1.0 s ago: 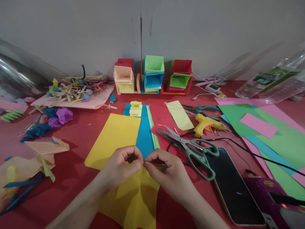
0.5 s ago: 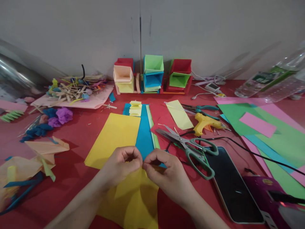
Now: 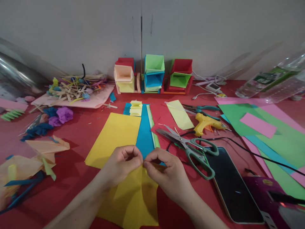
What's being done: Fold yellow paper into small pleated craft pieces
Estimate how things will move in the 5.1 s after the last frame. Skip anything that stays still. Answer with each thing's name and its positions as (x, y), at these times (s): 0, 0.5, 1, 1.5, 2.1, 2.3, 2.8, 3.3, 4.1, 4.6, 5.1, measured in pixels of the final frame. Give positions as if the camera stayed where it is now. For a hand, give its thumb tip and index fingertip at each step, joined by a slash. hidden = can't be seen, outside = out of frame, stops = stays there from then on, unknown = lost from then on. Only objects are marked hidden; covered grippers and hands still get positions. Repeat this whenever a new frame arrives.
yellow paper square: (123, 195) (123, 184) (123, 177) (121, 175) (121, 174) (123, 174) (125, 164) (126, 163) (126, 162) (126, 158) (125, 159)
narrow yellow paper strip: (150, 195) (151, 181) (151, 171) (148, 170) (148, 170) (148, 170) (149, 163) (150, 162) (149, 163) (149, 157) (149, 158)
left hand: (141, 159)/(140, 163) (139, 150)/(137, 154) (131, 157)/(139, 144) (131, 157)/(140, 143) (131, 157)/(140, 143) (131, 156)/(138, 140) (131, 158)/(141, 141) (136, 157)/(142, 139) (136, 157)/(142, 140) (137, 160)/(141, 141) (137, 160)/(139, 141)
right hand: (147, 162)/(146, 166) (152, 152)/(151, 141) (155, 149)/(148, 143) (155, 149)/(148, 142) (155, 149)/(149, 141) (153, 151)/(147, 142) (153, 145)/(150, 140) (154, 146)/(150, 140) (154, 147)/(152, 140) (153, 151)/(150, 143) (154, 151)/(152, 144)

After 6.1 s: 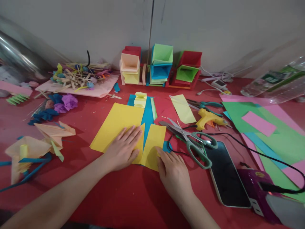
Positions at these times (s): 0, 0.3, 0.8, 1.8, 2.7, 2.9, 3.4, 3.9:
yellow paper square: (129, 146) (129, 146) (128, 146) (129, 147) (147, 131) (156, 135) (146, 136) (145, 140)
narrow yellow paper strip: (154, 146) (153, 146) (154, 147) (165, 127) (178, 111) stops
left hand: (138, 148)/(143, 132) (140, 155)/(144, 134) (140, 154)/(145, 135) (140, 152)/(140, 132) (150, 137)/(139, 119) (160, 164)/(146, 125) (137, 133)/(129, 118) (133, 133)/(119, 115)
right hand: (160, 157)/(156, 149) (157, 161)/(154, 150) (157, 164)/(155, 154) (176, 149)/(171, 138) (162, 137)/(163, 147) (160, 141)/(165, 147) (168, 135)/(174, 145) (152, 155)/(142, 141)

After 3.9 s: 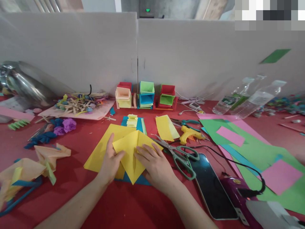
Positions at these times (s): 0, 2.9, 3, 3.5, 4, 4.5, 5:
yellow paper square: (135, 155) (136, 179) (136, 179) (137, 180) (136, 175) (137, 170) (138, 172)
left hand: (124, 149)/(113, 134) (131, 197)/(142, 191) (131, 197)/(142, 191) (128, 191)/(139, 180) (111, 179)/(126, 172) (122, 179)/(127, 160) (132, 195)/(143, 185)

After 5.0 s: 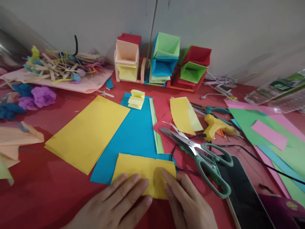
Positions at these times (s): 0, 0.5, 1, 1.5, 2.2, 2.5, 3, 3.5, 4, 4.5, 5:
left hand: (133, 213)/(151, 199) (137, 214)/(151, 195) (137, 214)/(150, 194) (132, 211)/(149, 197) (126, 208)/(147, 196) (126, 208)/(146, 194) (129, 211)/(147, 195) (131, 213)/(147, 195) (131, 213)/(147, 195) (129, 214)/(146, 195) (129, 208)/(148, 194)
right hand: (169, 190)/(161, 171) (172, 186)/(160, 168) (170, 184)/(160, 167) (170, 182)/(161, 166) (171, 180)/(163, 164) (170, 180)/(163, 163) (170, 180)/(170, 163) (171, 183)/(168, 166) (174, 187)/(168, 166) (169, 198)/(154, 179) (170, 199)/(155, 179)

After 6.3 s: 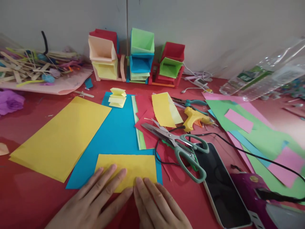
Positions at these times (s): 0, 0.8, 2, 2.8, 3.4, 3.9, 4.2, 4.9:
yellow paper square: (126, 172) (125, 176) (130, 174) (126, 168) (124, 195) (138, 195) (158, 206) (121, 167)
left hand: (116, 214)/(133, 189) outside/(103, 203) (111, 139)/(112, 132) (115, 159)/(120, 176) (125, 182)/(119, 202) (124, 193)/(118, 224) (106, 175)/(93, 224) (110, 157)/(123, 157)
right hand: (147, 203)/(135, 187) (156, 208)/(146, 187) (138, 174)/(147, 164) (134, 156)/(142, 166) (127, 168)/(126, 156) (153, 141)/(153, 149) (164, 139)/(164, 147) (130, 163)/(135, 133)

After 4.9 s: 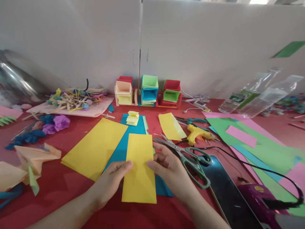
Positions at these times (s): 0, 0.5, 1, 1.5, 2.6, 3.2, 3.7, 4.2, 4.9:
yellow paper square: (140, 167) (138, 160) (139, 158) (140, 154) (138, 152) (141, 156) (139, 155) (139, 154) (139, 161)
left hand: (132, 160)/(139, 162) (132, 158)/(139, 155) (132, 161)/(140, 169) (137, 166)/(143, 165) (135, 162)/(141, 160) (139, 170)/(145, 163) (139, 170)/(143, 162) (136, 164)/(142, 159) (130, 156)/(139, 154)
right hand: (147, 161)/(148, 144) (145, 177)/(135, 163) (144, 177)/(138, 173) (146, 162)/(146, 165) (143, 167)/(141, 166) (143, 164)/(145, 164) (143, 163)/(149, 165) (144, 167)/(145, 148) (140, 175)/(136, 168)

